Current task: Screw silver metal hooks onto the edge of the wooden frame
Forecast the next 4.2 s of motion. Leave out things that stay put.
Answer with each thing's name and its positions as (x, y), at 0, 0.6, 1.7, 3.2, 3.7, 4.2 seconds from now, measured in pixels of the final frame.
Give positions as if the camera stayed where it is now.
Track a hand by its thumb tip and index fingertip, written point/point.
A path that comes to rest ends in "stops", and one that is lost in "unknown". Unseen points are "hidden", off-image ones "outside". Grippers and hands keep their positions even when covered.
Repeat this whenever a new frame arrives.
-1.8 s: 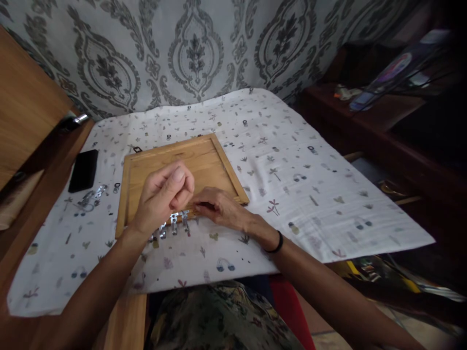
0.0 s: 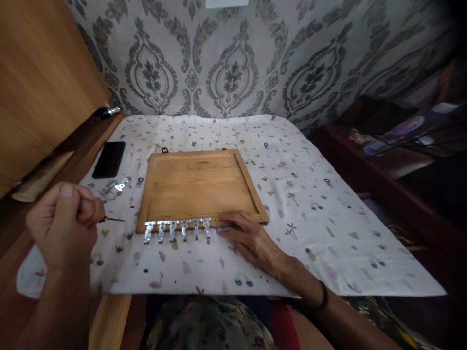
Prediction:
yellow and black screwdriver: (102, 219) hidden hidden (134, 227) (143, 222) (145, 223)
silver metal hook: hidden (124, 183) (176, 192) (221, 229) stops
left hand: (88, 184)/(92, 208) (116, 183)/(120, 188) (173, 191)/(174, 200) (185, 227)/(203, 225) (190, 227)/(210, 223) (191, 229)/(216, 224)
right hand: (232, 236)/(220, 237) (209, 198)/(205, 198) (205, 204)/(200, 201) (221, 238)/(223, 245) stops

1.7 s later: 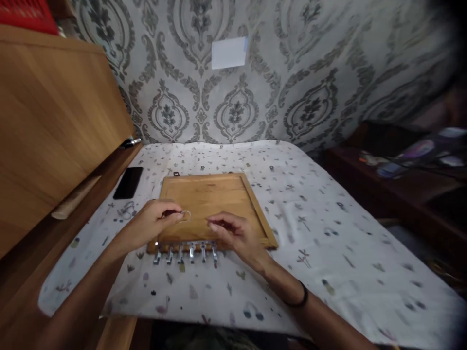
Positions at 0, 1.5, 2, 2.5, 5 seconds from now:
yellow and black screwdriver: hidden (150, 245) (158, 239) (161, 240) (139, 207)
silver metal hook: (185, 214) (227, 253) stops
left hand: (182, 213)/(182, 221) (192, 249)/(210, 248) (197, 249)/(217, 247) (198, 251)/(222, 248) (119, 186)/(134, 187)
right hand: (210, 226)/(206, 223) (227, 262)/(229, 270) (226, 260)/(229, 267) (227, 260)/(230, 267) (248, 262)/(225, 249)

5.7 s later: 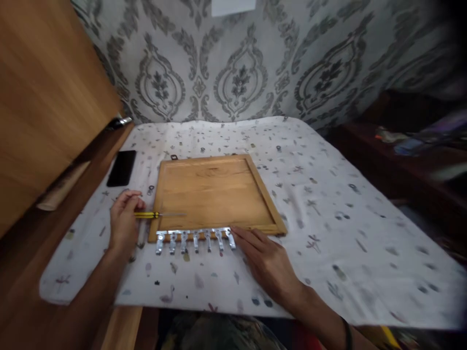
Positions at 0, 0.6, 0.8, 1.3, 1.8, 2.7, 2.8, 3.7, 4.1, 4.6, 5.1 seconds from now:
left hand: (141, 196)/(140, 194) (122, 192)/(130, 191) (141, 192)/(142, 186) (142, 195)/(141, 201) (141, 193)/(143, 193) (231, 227)/(231, 232) (231, 227)/(230, 233) (237, 231)/(229, 231) (237, 227)/(229, 232) (180, 194)/(178, 196) (160, 203)/(164, 199)
right hand: (253, 248)/(230, 235) (255, 244)/(231, 234) (255, 243)/(231, 234) (253, 248)/(227, 234) (249, 247)/(228, 233) (244, 247)/(228, 233) (244, 246)/(229, 233) (244, 246)/(228, 233) (244, 246)/(228, 233) (251, 246)/(229, 235) (253, 248)/(229, 233)

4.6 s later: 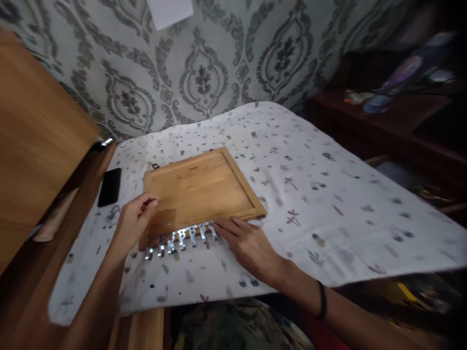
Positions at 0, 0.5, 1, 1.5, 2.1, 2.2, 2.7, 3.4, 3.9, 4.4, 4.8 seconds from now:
yellow and black screwdriver: (144, 227) (144, 226) (140, 228) (140, 226) (172, 207) (180, 210) (191, 214) (201, 214) (203, 211) (205, 211) (198, 206)
left hand: (157, 200)/(159, 202) (142, 212)/(148, 209) (132, 232)/(132, 225) (132, 234)/(130, 228) (184, 198)/(181, 205) (191, 200)/(190, 212) (191, 199)/(196, 222) (198, 199)/(204, 222) (191, 189)/(201, 202) (192, 191)/(212, 205) (204, 191)/(206, 205)

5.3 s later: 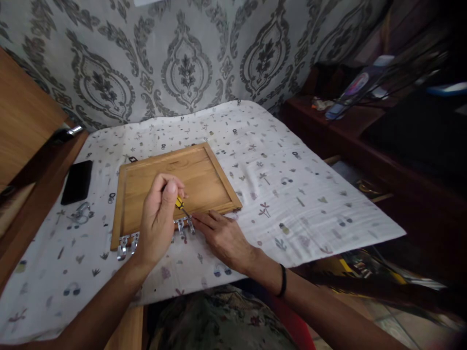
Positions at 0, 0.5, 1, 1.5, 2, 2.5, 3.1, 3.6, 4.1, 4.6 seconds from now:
yellow and black screwdriver: (179, 203) (182, 202) (182, 202) (185, 204) stops
left hand: (172, 177)/(182, 191) (190, 178)/(187, 183) (186, 176)/(185, 199) (185, 181)/(191, 196) (190, 191)/(186, 188) (187, 197)/(190, 188) (189, 195)/(194, 190) (187, 193)/(189, 185) (189, 193)/(196, 185) (184, 189)/(193, 188)

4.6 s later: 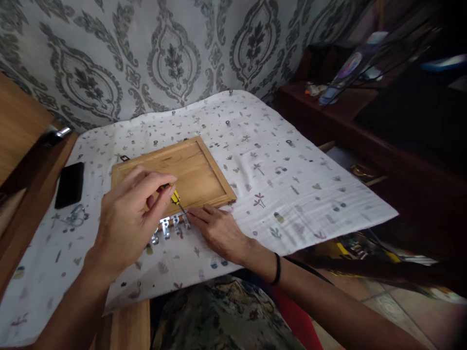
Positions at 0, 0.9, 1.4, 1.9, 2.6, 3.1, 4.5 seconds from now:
yellow and black screwdriver: (176, 198) (175, 197) (173, 192) (167, 190) stops

